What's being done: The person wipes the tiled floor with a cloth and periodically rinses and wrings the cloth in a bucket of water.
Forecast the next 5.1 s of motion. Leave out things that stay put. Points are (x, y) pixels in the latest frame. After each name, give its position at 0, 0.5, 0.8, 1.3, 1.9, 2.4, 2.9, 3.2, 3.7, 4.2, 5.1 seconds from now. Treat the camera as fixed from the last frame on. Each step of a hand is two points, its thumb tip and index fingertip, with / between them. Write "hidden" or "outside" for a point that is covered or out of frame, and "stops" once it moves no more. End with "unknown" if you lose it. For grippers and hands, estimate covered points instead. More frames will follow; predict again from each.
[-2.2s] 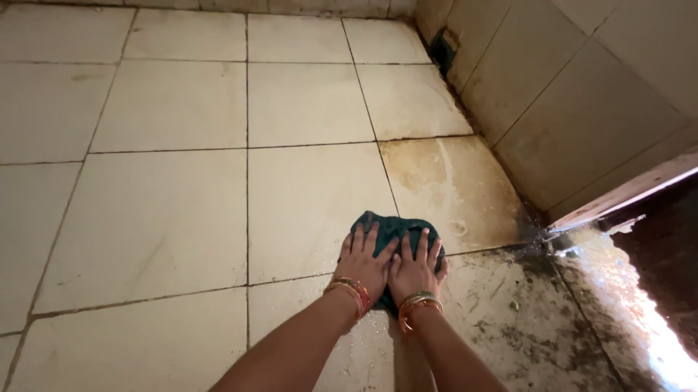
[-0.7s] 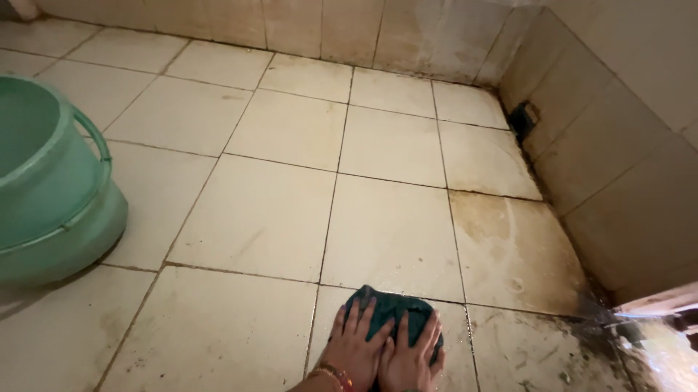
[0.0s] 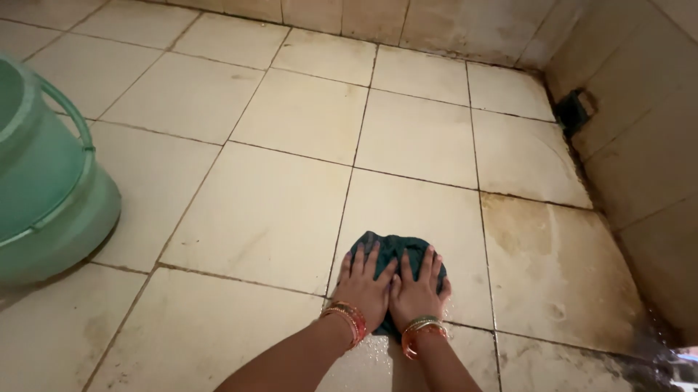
dark green cloth: (395, 270) (380, 269) (358, 283) (326, 311) (299, 270) (270, 233) (275, 247) (274, 277) (282, 324) (283, 317) (92, 190)
left hand: (389, 285)/(393, 258) (374, 292)/(376, 261) (347, 311)/(348, 279) (318, 346)/(316, 313) (295, 295)/(290, 267) (266, 256)/(261, 230) (269, 270)/(262, 243) (265, 308)/(260, 276) (269, 362)/(269, 336) (263, 325)/(263, 308) (46, 138)/(71, 144)
right hand: (396, 277)/(405, 253) (381, 279)/(387, 253) (356, 298)/(361, 269) (324, 330)/(331, 297) (298, 281)/(305, 252) (269, 243)/(273, 216) (273, 257)/(271, 232) (274, 292)/(272, 263) (282, 347)/(285, 316) (279, 307)/(283, 287) (52, 135)/(46, 148)

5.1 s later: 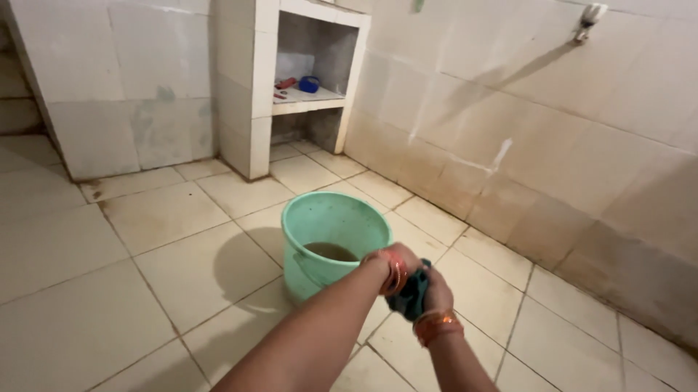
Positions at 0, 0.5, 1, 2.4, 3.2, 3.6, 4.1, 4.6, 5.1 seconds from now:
dark green cloth: (410, 292) (381, 237) (363, 255) outside stops
green plastic bucket: (330, 246) (330, 246) (330, 246) (353, 259) (393, 285) (506, 351) outside outside outside
left hand: (419, 267)/(415, 269) (362, 218)/(367, 229) (344, 234)/(350, 245) (309, 219)/(301, 218) (344, 230)/(342, 237) (444, 286)/(431, 288) outside outside outside
right hand: (428, 269)/(413, 269) (397, 216)/(382, 223) (377, 235)/(369, 247) (400, 262)/(418, 252) (452, 292)/(468, 286) (587, 351)/(598, 346) outside outside outside

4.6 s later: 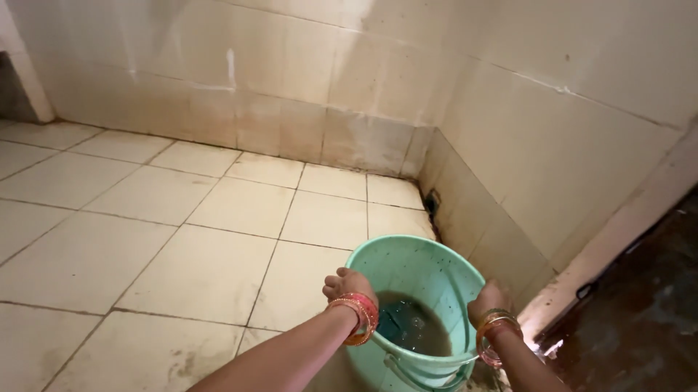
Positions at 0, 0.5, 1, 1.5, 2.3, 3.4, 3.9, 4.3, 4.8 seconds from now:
dark green cloth: (398, 321) (398, 321) (398, 321) (398, 321) (411, 321) (409, 300) (404, 303) (398, 305) (402, 313)
green plastic bucket: (414, 311) (421, 316) (426, 327) stops
left hand: (342, 277)/(343, 286) (371, 275)/(355, 264) (411, 309)/(404, 288) (407, 321)/(399, 311) (408, 343)/(400, 338) (409, 288)/(401, 290) (408, 311)/(400, 311) (405, 339)/(398, 337) (403, 348)/(398, 344)
right hand: (478, 301)/(484, 290) (482, 304)/(492, 293) (425, 293)/(428, 291) (408, 320)/(411, 314) (404, 340)/(408, 339) (414, 271)/(415, 278) (409, 302)/(405, 307) (407, 331)/(404, 333) (403, 348)/(400, 344)

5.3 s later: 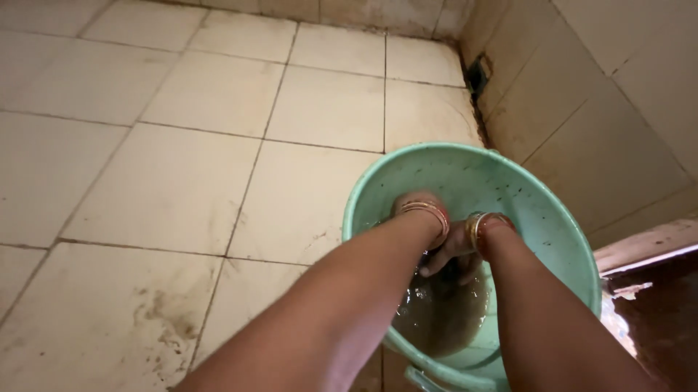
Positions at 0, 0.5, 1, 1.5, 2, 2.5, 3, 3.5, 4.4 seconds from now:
dark green cloth: (438, 272) (430, 267) (459, 233) (461, 248) (455, 268) (455, 271) (447, 233) (266, 204) (104, 244)
left hand: (429, 238)/(428, 227) (428, 189)/(394, 175) (434, 188)/(415, 200) (429, 166)/(428, 188) (433, 200)/(433, 220) (437, 204)/(438, 222) (424, 165)/(430, 189) (230, 127)/(261, 154) (103, 188)/(132, 214)
right hand: (422, 269)/(417, 249) (427, 235)/(424, 225) (477, 185)/(458, 182) (461, 175)/(445, 194) (441, 195)/(426, 217) (446, 205)/(435, 221) (447, 140)/(439, 168) (282, 109)/(314, 133) (130, 179)/(159, 193)

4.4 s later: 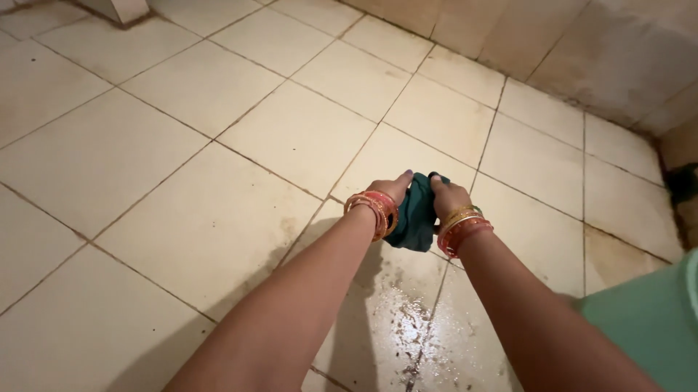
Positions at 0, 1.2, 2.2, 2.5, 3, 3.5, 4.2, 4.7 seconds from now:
dark green cloth: (414, 213) (414, 203) (380, 223) (370, 207) (361, 188) (355, 180) (345, 210) (342, 234)
left hand: (412, 172)/(400, 196) (375, 188)/(382, 180) (371, 212)/(371, 199) (367, 210)/(364, 189) (356, 185)/(353, 167) (352, 172)/(348, 159) (341, 208)/(338, 190) (339, 235)/(336, 214)
right hand: (435, 174)/(432, 189) (454, 182)/(457, 169) (397, 219)/(410, 216) (370, 209)/(368, 185) (359, 187)/(359, 165) (354, 174)/(352, 156) (344, 208)/(342, 186) (341, 239)/(343, 211)

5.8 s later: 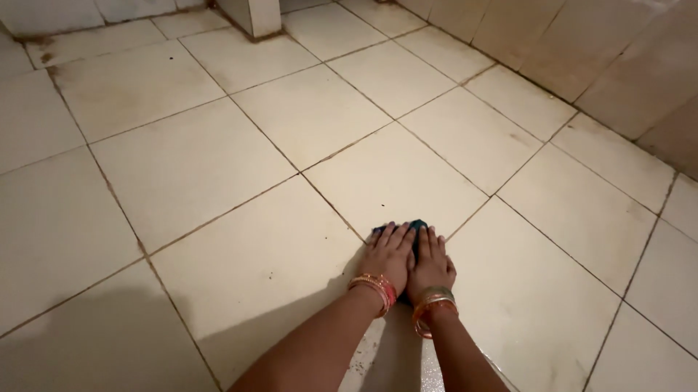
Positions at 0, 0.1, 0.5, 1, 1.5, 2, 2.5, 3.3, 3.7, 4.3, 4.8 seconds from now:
dark green cloth: (408, 255) (407, 252) (398, 263) (391, 286) (391, 304) (388, 272) (375, 241) (360, 260) (350, 289) (349, 327) (349, 316)
left hand: (408, 253)/(410, 229) (407, 251)/(409, 226) (398, 262)/(400, 236) (389, 291)/(392, 262) (388, 305)/(393, 277) (386, 270)/(392, 246) (373, 237)/(377, 216) (359, 263)/(361, 235) (348, 294)/(350, 265) (343, 340)/(347, 305) (344, 324)/(349, 291)
right hand: (411, 253)/(424, 228) (409, 251)/(422, 226) (400, 262)/(411, 232) (391, 287)/(402, 256) (391, 304)/(405, 273) (387, 271)/(405, 243) (376, 237)/(390, 212) (361, 260)/(370, 228) (351, 294)/(362, 260) (345, 339)/(358, 298) (349, 321)/(362, 284)

